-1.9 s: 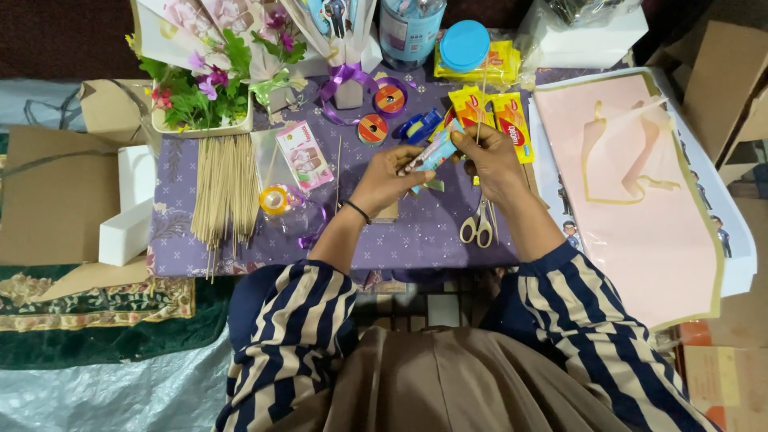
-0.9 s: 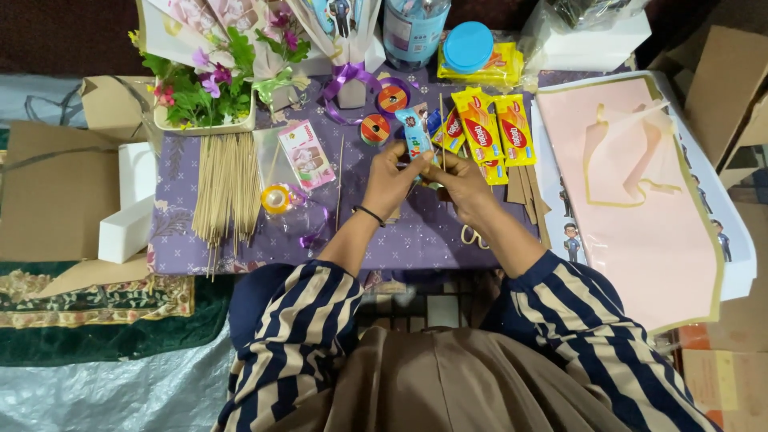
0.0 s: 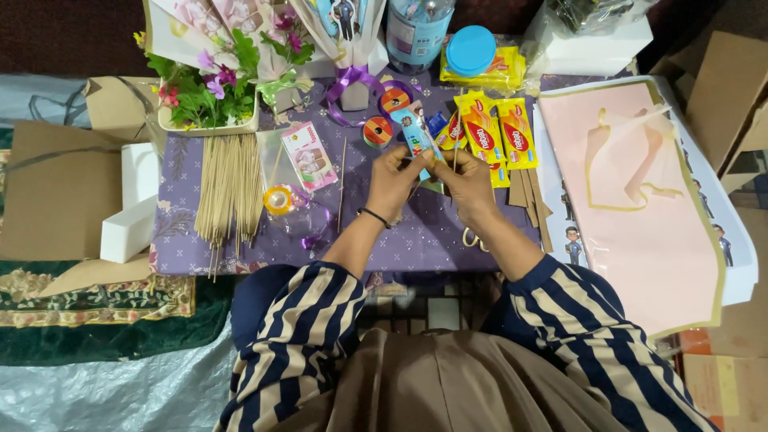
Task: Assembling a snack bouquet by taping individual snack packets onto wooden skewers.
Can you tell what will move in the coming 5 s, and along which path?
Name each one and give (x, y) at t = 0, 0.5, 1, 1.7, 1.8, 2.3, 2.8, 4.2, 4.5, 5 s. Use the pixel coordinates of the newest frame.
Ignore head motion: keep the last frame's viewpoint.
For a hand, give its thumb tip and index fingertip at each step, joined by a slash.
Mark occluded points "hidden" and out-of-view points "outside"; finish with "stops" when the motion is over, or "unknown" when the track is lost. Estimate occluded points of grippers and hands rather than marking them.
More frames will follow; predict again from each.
light blue snack packet: (416, 134) (425, 127) (423, 122) (394, 122) (394, 122) (394, 121) (392, 121) (402, 120) (400, 120) (403, 129)
wooden skewer: (455, 158) (452, 150) (450, 142) (427, 166) (425, 167) (422, 168) (419, 170) (419, 176) (419, 176) (417, 189)
left hand: (430, 154)/(427, 156) (419, 156)/(409, 148) (422, 156)/(419, 133) (401, 138)/(392, 125) (399, 137)/(393, 123) (404, 139)/(397, 124) (409, 138)/(398, 124) (419, 145)/(404, 123) (414, 144)/(403, 123) (413, 147)/(403, 131)
right hand: (429, 161)/(434, 164) (425, 169)/(426, 163) (430, 163)/(432, 162) (430, 161)/(418, 169) (427, 167)/(415, 174) (425, 170)/(414, 177) (421, 175)/(412, 181) (418, 180)/(416, 183) (420, 181)/(416, 183) (459, 135)/(449, 119)

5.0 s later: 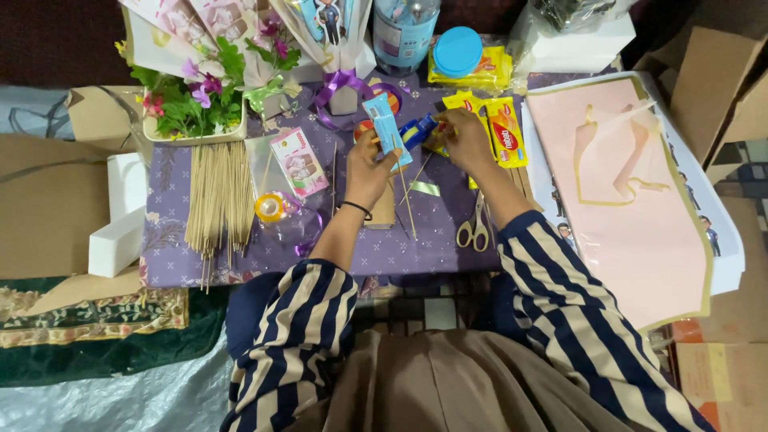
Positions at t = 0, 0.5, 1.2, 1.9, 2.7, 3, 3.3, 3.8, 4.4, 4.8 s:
light blue snack packet: (388, 131) (404, 120) (414, 125) (419, 126) (428, 127) (430, 127) (432, 128) (432, 129) (424, 125) (424, 118)
wooden skewer: (404, 190) (411, 179) (417, 184) (418, 186) (422, 188) (423, 188) (424, 188) (425, 189) (418, 186) (421, 177)
dark blue tape dispenser: (418, 131) (427, 141) (431, 146) (435, 147) (444, 151) stops
left hand: (398, 148)/(388, 132) (419, 144)/(406, 126) (422, 142)/(401, 122) (431, 145)/(408, 121) (435, 149)/(415, 123) (436, 149)/(419, 123) (437, 149)/(420, 125) (438, 150)/(421, 125) (431, 149)/(420, 124) (432, 143)/(423, 117)
right hand: (445, 134)/(434, 119) (434, 160)/(431, 137) (443, 152)/(439, 147) (443, 145)/(437, 143) (457, 154)/(452, 147) (461, 151)/(456, 141) (469, 149)/(463, 146) (472, 150)/(458, 147) (482, 126)/(467, 120) (455, 106)/(456, 92)

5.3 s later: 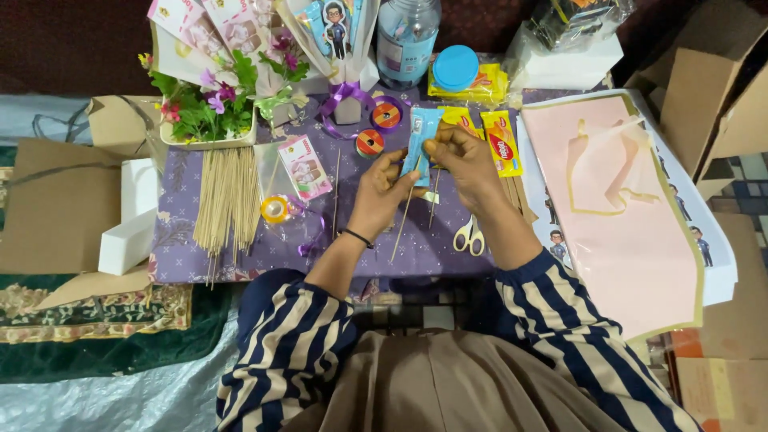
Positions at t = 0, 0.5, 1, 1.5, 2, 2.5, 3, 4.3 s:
right hand: (427, 142)/(430, 141) (418, 150)/(424, 149) (412, 155)/(418, 148) (440, 149)/(448, 124) (419, 161)/(417, 137) (417, 162)/(414, 141) (419, 163)/(427, 139) (416, 163)/(437, 124)

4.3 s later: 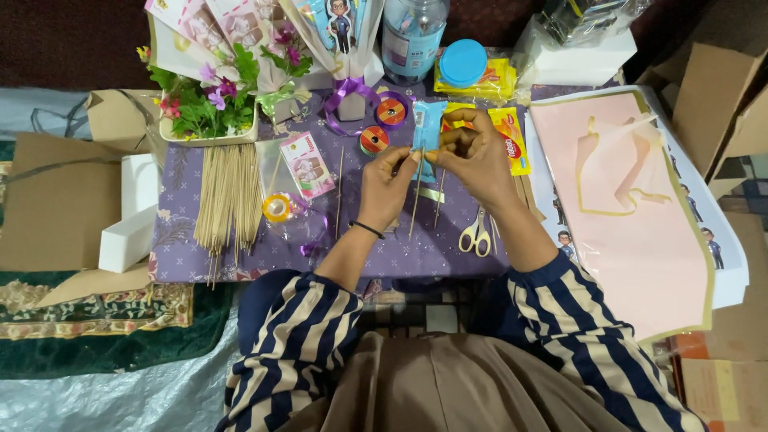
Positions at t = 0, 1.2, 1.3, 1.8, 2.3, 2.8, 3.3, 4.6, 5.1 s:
light blue snack packet: (426, 138) (444, 136) (437, 129) (420, 110) (417, 111) (424, 120) (445, 136) (444, 139) (435, 130)
wooden skewer: (416, 192) (417, 204) (415, 198) (409, 183) (412, 192) (402, 188) (392, 185) hidden hidden
left hand: (417, 156)/(422, 155) (430, 172)/(425, 156) (426, 167)/(415, 149) (411, 149)/(397, 139) (406, 152)/(405, 143) (417, 153)/(411, 141) (421, 164)/(421, 149) (425, 173)/(422, 177) (423, 165)/(414, 165)
right hand: (426, 159)/(448, 118) (445, 149)/(456, 110) (438, 148)/(447, 109) (423, 150)/(421, 152) (424, 149)/(424, 151) (421, 158)/(420, 160) (459, 120)/(454, 131) (452, 119)/(451, 135) (423, 153)/(434, 156)

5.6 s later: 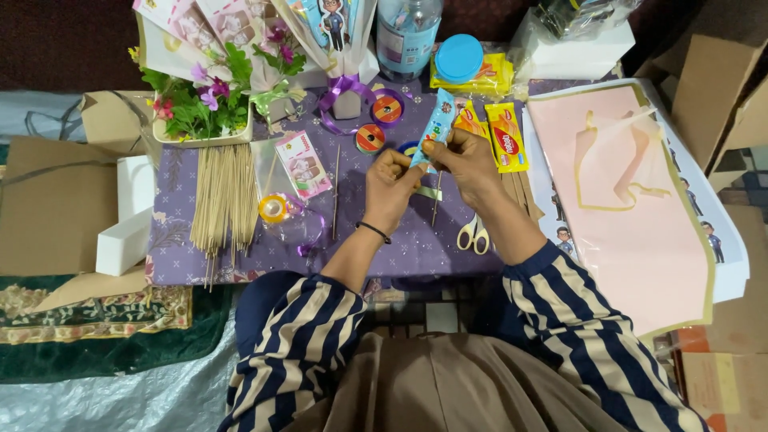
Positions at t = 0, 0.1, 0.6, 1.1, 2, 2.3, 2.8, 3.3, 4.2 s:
light blue snack packet: (436, 128) (437, 128) (433, 126) (428, 124) (427, 121) (421, 122) (410, 116) (409, 120) (422, 114)
left hand: (423, 166)/(414, 166) (425, 167)/(414, 165) (411, 153)/(420, 159) (408, 148)/(414, 158) (409, 155)/(403, 140) (411, 154)/(410, 152) (399, 145)/(404, 148) (393, 144)/(400, 145) (421, 155)/(407, 136)
right hand: (422, 145)/(436, 150) (422, 143)/(436, 150) (424, 141)/(433, 148) (430, 135)/(427, 147) (435, 129)/(425, 143) (432, 128)/(423, 148) (423, 142)/(418, 145) stops

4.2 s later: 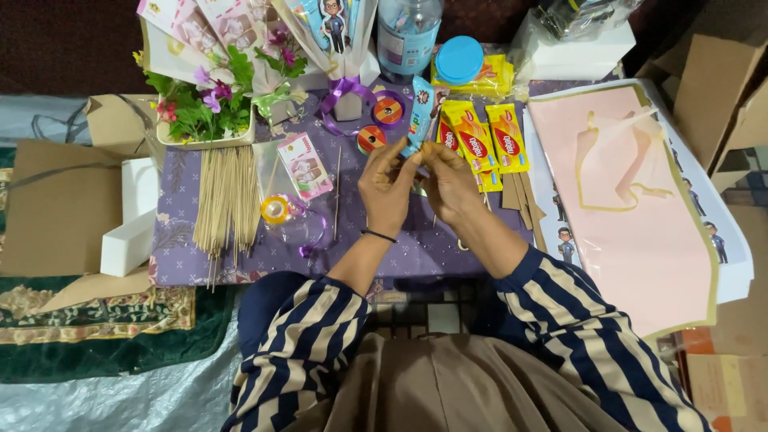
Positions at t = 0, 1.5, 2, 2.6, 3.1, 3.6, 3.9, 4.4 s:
light blue snack packet: (421, 116) (442, 134) (443, 136) (446, 137) (446, 137) (431, 123) (430, 126) (415, 122)
left hand: (421, 157)/(407, 139) (419, 163)/(415, 155) (420, 165)/(416, 163) (426, 166)/(418, 157) (425, 163)/(423, 163) (416, 166)/(411, 160) (407, 151)/(408, 150) (399, 147)/(408, 152)
right hand: (420, 149)/(418, 148) (452, 119)/(448, 127) (459, 114)/(457, 126) (444, 121)/(450, 127) (448, 120)/(448, 131) (415, 151)/(423, 146) (420, 147)/(423, 149) (420, 152)/(421, 152)

